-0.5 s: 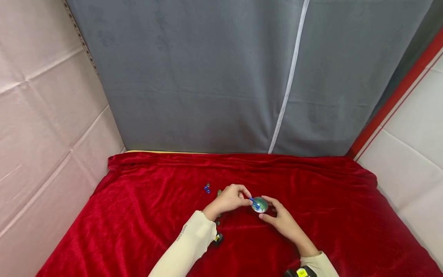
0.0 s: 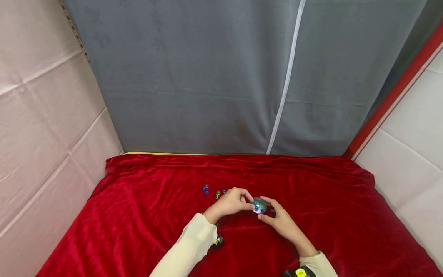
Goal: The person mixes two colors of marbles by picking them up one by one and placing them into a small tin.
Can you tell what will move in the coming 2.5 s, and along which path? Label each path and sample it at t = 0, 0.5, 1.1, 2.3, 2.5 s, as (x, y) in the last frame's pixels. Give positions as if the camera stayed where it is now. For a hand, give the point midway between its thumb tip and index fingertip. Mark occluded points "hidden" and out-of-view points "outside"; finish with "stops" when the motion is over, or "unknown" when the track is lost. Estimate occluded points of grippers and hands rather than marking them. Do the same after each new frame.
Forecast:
left hand: (254, 207) (247, 204) (232, 204) (211, 220) (210, 221)

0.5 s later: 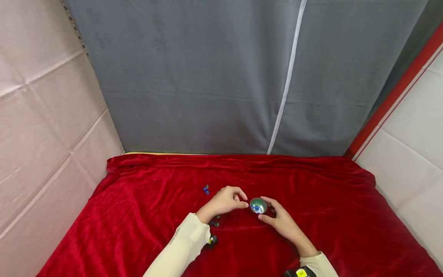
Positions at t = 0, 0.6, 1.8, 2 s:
left hand: (248, 204) (233, 204) (212, 219) (211, 221)

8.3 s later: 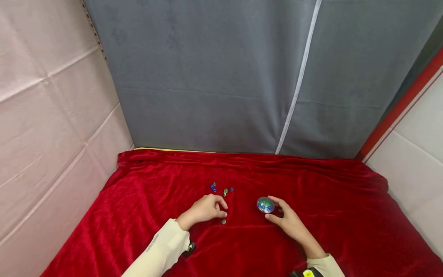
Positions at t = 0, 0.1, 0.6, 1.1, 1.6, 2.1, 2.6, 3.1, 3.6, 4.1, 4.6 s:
green glass marble: (225, 216) (225, 216) (225, 215) (224, 215) (228, 210) (238, 206) (254, 202) (265, 200) (266, 201) (264, 202) hidden
left hand: (226, 215) (226, 215) (224, 218) (223, 218) (226, 213) (237, 209) (255, 205) (266, 203) (267, 203) (264, 205) (255, 207)

